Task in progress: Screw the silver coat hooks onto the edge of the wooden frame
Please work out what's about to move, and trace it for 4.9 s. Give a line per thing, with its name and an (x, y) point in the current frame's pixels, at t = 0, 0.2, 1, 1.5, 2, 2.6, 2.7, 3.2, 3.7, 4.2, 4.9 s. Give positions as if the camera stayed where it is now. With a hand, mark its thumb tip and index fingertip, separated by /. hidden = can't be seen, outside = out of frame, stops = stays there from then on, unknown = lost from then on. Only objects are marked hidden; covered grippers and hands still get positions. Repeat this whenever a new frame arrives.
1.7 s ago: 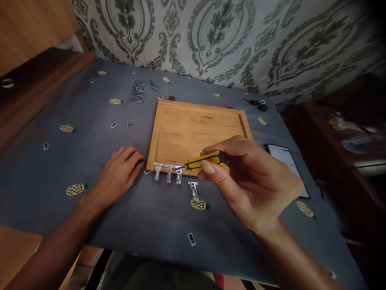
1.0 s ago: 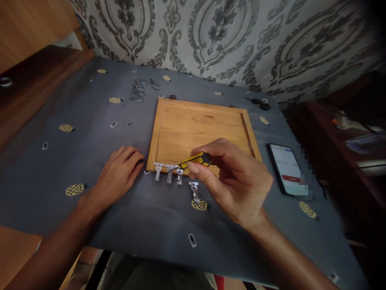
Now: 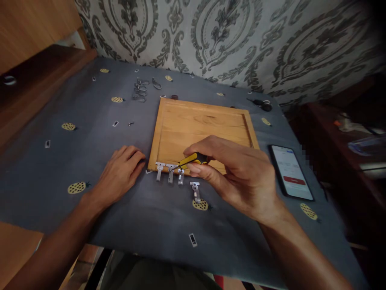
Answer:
yellow and black screwdriver: (188, 160) (188, 161) (237, 169) (261, 176) (280, 173) (294, 187) (293, 189) (286, 198) (258, 180) (222, 175) (215, 171)
left hand: (143, 161)/(145, 162) (143, 161)/(145, 161) (143, 157)/(145, 160) (144, 156)/(145, 158) (142, 153)/(141, 155) (140, 152)/(137, 154) (140, 152)/(136, 154) (141, 152)/(137, 154) (144, 137)/(143, 138) (146, 139)/(145, 141) (146, 140)/(145, 141)
right hand: (184, 169)/(180, 157) (183, 172)/(179, 159) (246, 168)/(243, 159) (262, 174)/(265, 166) (292, 164)/(283, 160) (303, 184)/(311, 181) (303, 186)/(308, 184) (301, 197)/(295, 188) (276, 175)/(269, 156) (232, 175)/(233, 155) (221, 174)/(222, 156)

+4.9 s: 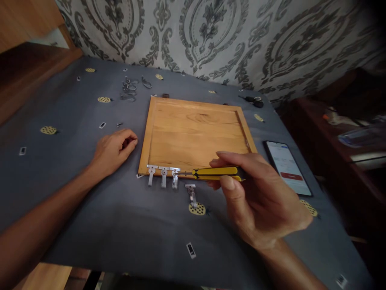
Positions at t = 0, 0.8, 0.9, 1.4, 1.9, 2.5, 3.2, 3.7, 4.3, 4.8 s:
yellow and black screwdriver: (209, 172) (189, 166) (187, 166) (188, 168) (185, 165) (185, 166) (188, 167) (187, 168) (206, 168) (198, 170)
right hand: (215, 175)/(216, 154) (181, 166)/(193, 164) (185, 167)/(188, 151) (181, 169)/(195, 164) (193, 167)/(182, 144) (191, 172)/(186, 144) (186, 161)/(191, 161) (182, 162)/(187, 161) (212, 164)/(216, 156) (198, 165)/(203, 160)

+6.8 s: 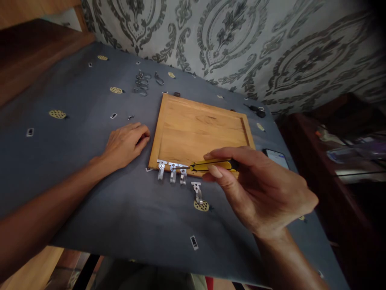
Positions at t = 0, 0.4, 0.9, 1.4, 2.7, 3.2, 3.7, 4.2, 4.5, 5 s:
yellow and black screwdriver: (203, 166) (200, 164) (193, 157) (194, 160) (194, 163) (212, 164) (202, 163) (199, 161) stops
right hand: (204, 166)/(208, 158) (199, 169)/(197, 157) (187, 158)/(191, 149) (181, 158)/(194, 160) (185, 155)/(198, 163) (215, 157)/(223, 159) (202, 158)/(210, 158) (197, 156)/(204, 157) (197, 157)/(199, 156) (211, 152)/(210, 149)

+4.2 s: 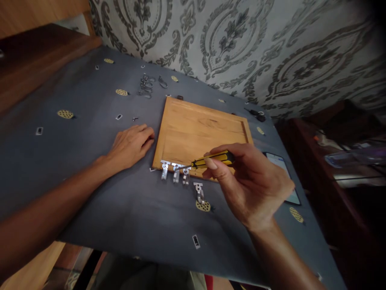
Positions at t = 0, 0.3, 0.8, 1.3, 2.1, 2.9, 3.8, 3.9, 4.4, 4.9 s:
yellow and black screwdriver: (204, 162) (203, 159) (205, 160) (241, 164) (239, 171) (266, 174) (259, 176) (257, 176) (230, 165) (221, 163)
right hand: (202, 157)/(209, 158) (203, 158)/(204, 157) (216, 153)/(216, 151) (259, 158)/(255, 157) (250, 169)/(248, 167) (273, 173)/(288, 161) (266, 175)/(265, 163) (262, 176)/(263, 162) (233, 167)/(232, 152) (222, 164)/(219, 153)

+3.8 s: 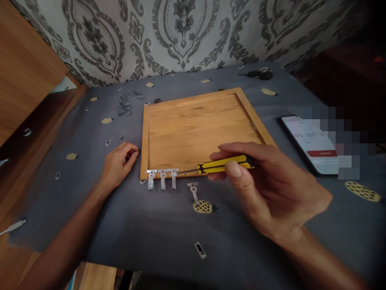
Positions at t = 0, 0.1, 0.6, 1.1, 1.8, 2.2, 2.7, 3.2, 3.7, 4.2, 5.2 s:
yellow and black screwdriver: (214, 167) (211, 168) (173, 166) (165, 166) (153, 166) (154, 167) (179, 152) (180, 147) (180, 160) (175, 167) (148, 169)
right hand: (222, 164)/(217, 150) (218, 167)/(214, 150) (179, 166)/(170, 152) (168, 167)/(160, 157) (144, 170)/(150, 170) (154, 163)/(154, 164) (189, 138)/(192, 139) (192, 133)/(195, 138) (188, 159)/(184, 154) (184, 168)/(178, 161) (135, 171)/(153, 180)

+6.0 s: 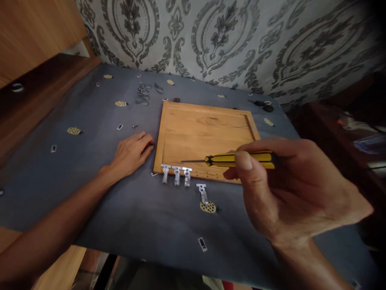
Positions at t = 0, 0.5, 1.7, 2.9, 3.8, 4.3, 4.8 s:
yellow and black screwdriver: (224, 160) (214, 166) (200, 163) (214, 148) (206, 156) stops
right hand: (225, 159)/(230, 155) (215, 161)/(220, 163) (194, 163)/(200, 162) (225, 140)/(228, 143) (217, 174)/(212, 178) (197, 204)/(201, 204) (204, 204)/(203, 204)

